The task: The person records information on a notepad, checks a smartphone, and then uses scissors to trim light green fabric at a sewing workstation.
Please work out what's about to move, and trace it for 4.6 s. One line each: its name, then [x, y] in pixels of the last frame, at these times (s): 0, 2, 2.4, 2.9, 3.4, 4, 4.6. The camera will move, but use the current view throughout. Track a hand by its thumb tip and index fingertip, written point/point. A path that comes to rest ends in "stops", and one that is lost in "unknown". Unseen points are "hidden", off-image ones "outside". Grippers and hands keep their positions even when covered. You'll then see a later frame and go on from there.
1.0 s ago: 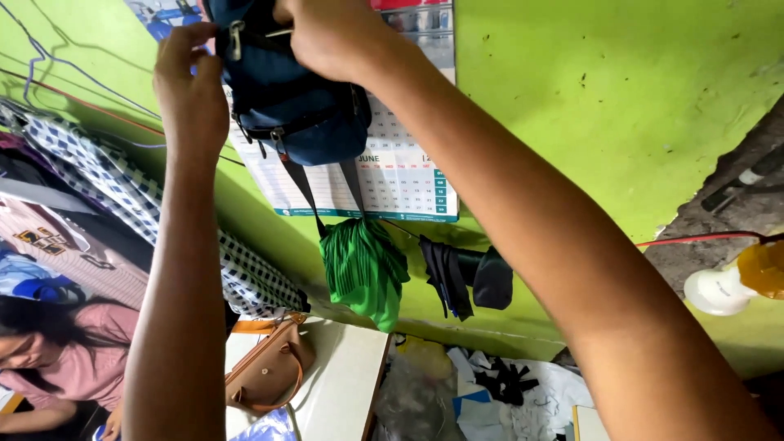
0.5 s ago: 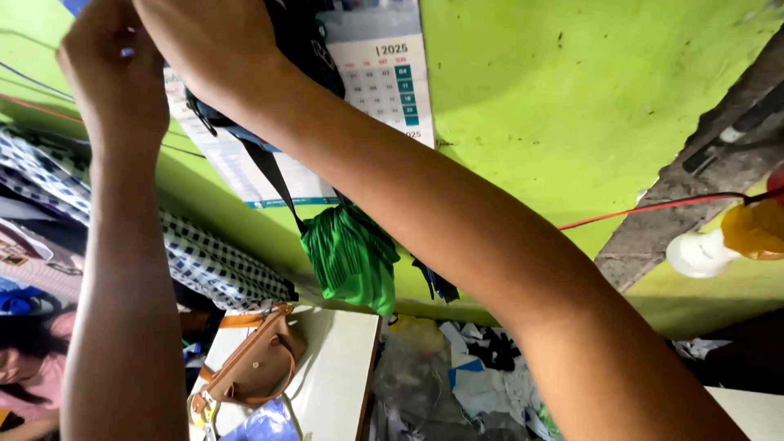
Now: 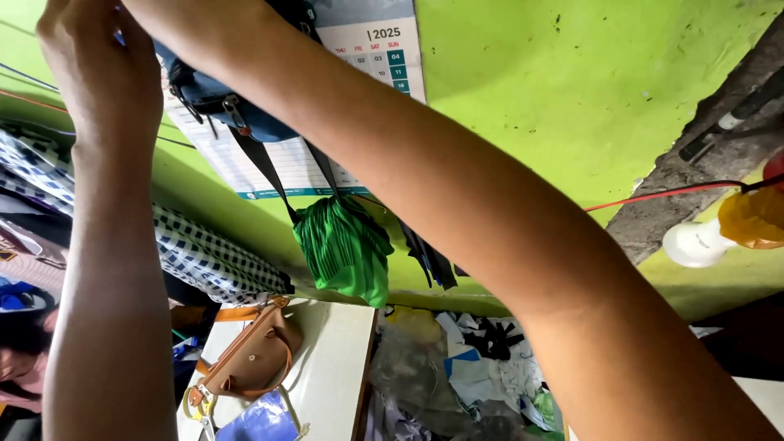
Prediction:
small blue backpack: [239, 80] [231, 43] [237, 56] [243, 59] [268, 42] [223, 31] [223, 31]
black smartphone: hidden hidden hidden hidden hidden [499, 7] outside
left hand: [106, 18]/[114, 42] outside outside outside outside outside outside
right hand: [202, 14]/[208, 47] [260, 13]/[284, 18] [218, 8]/[227, 8] unknown

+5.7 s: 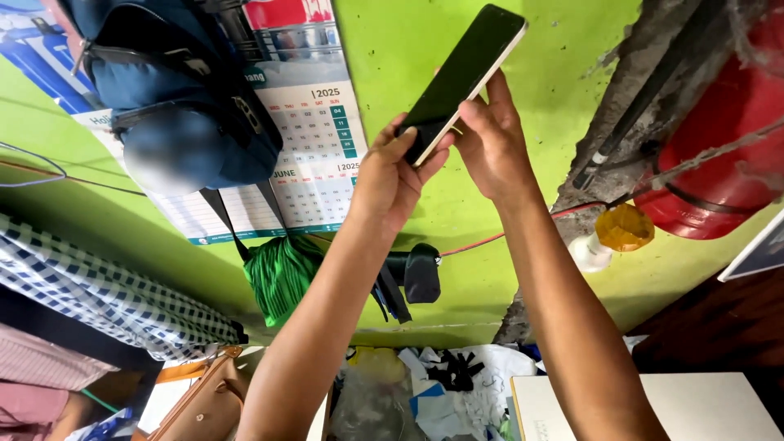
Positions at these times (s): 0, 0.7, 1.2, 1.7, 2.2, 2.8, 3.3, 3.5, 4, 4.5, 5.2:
small blue backpack: [181, 88] [181, 88] [181, 88] [181, 88] [181, 88] [181, 88] [181, 88] [181, 88] [217, 94] [192, 95] [176, 95]
black smartphone: [461, 86] [488, 39] [485, 49] [485, 57] [472, 56] [483, 63] [477, 62] [474, 65] [396, 27] [156, 24] hidden
left hand: [412, 131]/[411, 120] [454, 128]/[436, 100] [469, 164]/[436, 79] [465, 157]/[437, 82] [461, 154]/[427, 80] [465, 160]/[436, 82] [466, 156]/[430, 81] [459, 166]/[427, 89] [185, 79]/[200, 22] [142, 118]/[137, 130] [57, 101]/[43, 56]
right hand: [462, 105]/[462, 60] [522, 48]/[485, 28] [527, 62]/[510, 17] [526, 68]/[502, 34] [515, 55]/[473, 48] [520, 72]/[481, 59] [511, 71]/[474, 61] [504, 65]/[466, 46] [394, 24]/outside [146, 16]/[195, 27] [175, 55]/[154, 4]

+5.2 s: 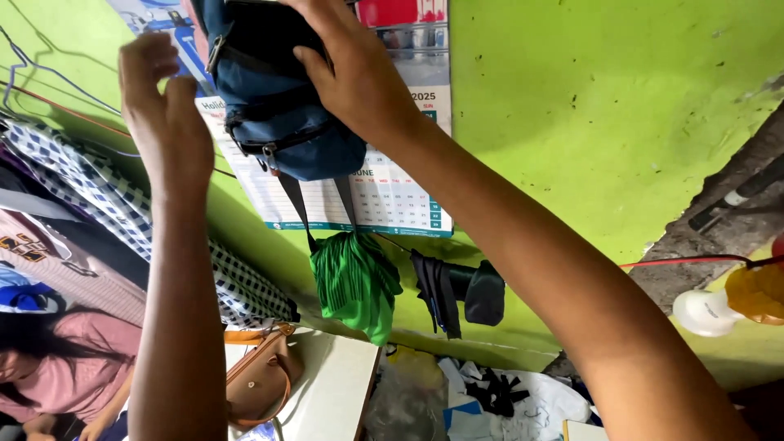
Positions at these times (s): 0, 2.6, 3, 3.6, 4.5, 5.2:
small blue backpack: [282, 83] [334, 91] hidden hidden hidden hidden
right hand: [289, 45]/outside [471, 124]/[448, 150] outside outside outside outside

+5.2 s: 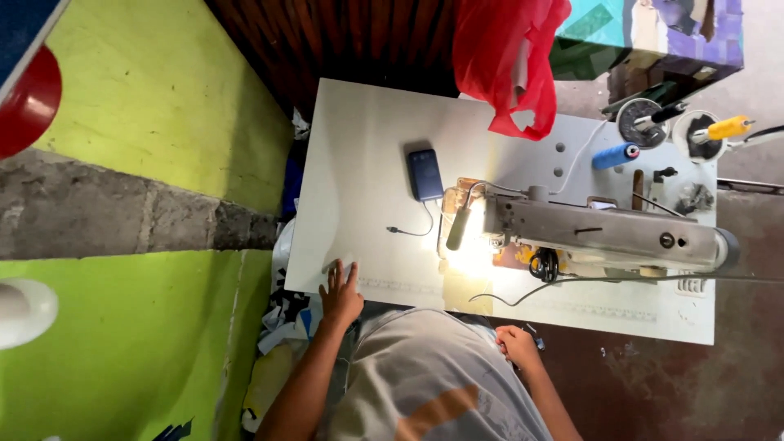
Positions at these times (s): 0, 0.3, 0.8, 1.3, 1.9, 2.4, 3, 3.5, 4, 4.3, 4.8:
black-handled scissors: [544, 260] [544, 260] [535, 257] [540, 282] [580, 378] [713, 196] [713, 142] [687, 268] [544, 294] [548, 279] [557, 281]
left hand: [357, 293]/[354, 263] [357, 293]/[352, 263] [353, 294]/[350, 263] [354, 295]/[351, 263] [354, 294]/[349, 263] [354, 290]/[348, 264] [354, 294]/[350, 264] [353, 294]/[350, 265] [356, 289]/[351, 263] [364, 296]/[350, 273] [385, 323]/[366, 306]
right hand: [500, 333]/[494, 333] [509, 331]/[500, 329] [536, 266]/[544, 260] [527, 310]/[531, 310] [572, 397]/[576, 387] [684, 224]/[719, 228] [687, 163]/[726, 172] [690, 310]/[692, 288] [558, 326]/[558, 312] [565, 304]/[559, 287] [674, 107]/[709, 91]

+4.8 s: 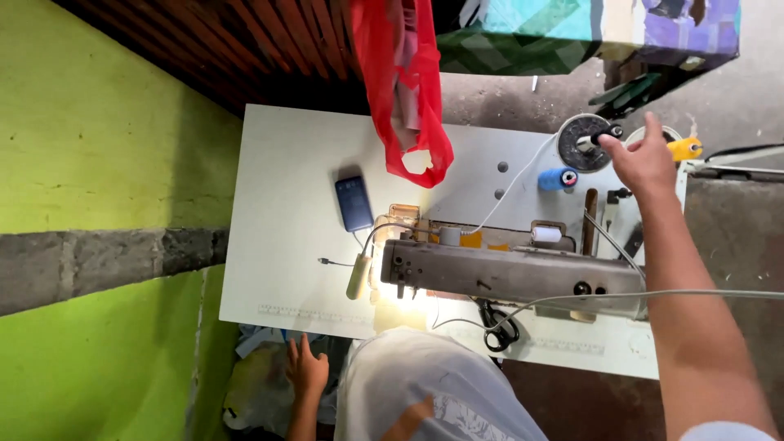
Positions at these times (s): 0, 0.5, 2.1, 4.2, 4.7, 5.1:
black thread spool: [608, 135] [643, 156] hidden hidden hidden hidden
left hand: [319, 353]/[303, 335] [325, 363]/[305, 352] [371, 427]/[365, 424] [366, 423]/[362, 418] outside/[367, 420] [361, 428]/[356, 420]
right hand: [605, 136]/[650, 114] [650, 159]/[646, 153] [552, 217]/[543, 210] unknown

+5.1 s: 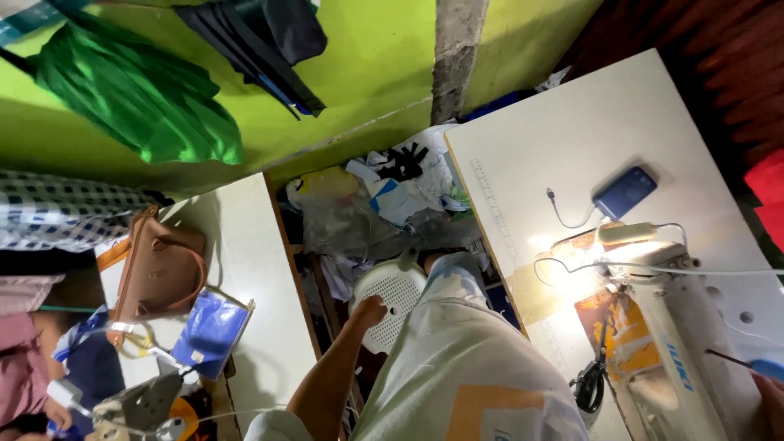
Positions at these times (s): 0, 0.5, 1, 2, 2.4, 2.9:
left hand: [387, 303]/[382, 295] [394, 306]/[389, 297] [453, 235]/[452, 226] [540, 180]/[545, 173] [540, 185]/[544, 177] [610, 156]/[615, 150]

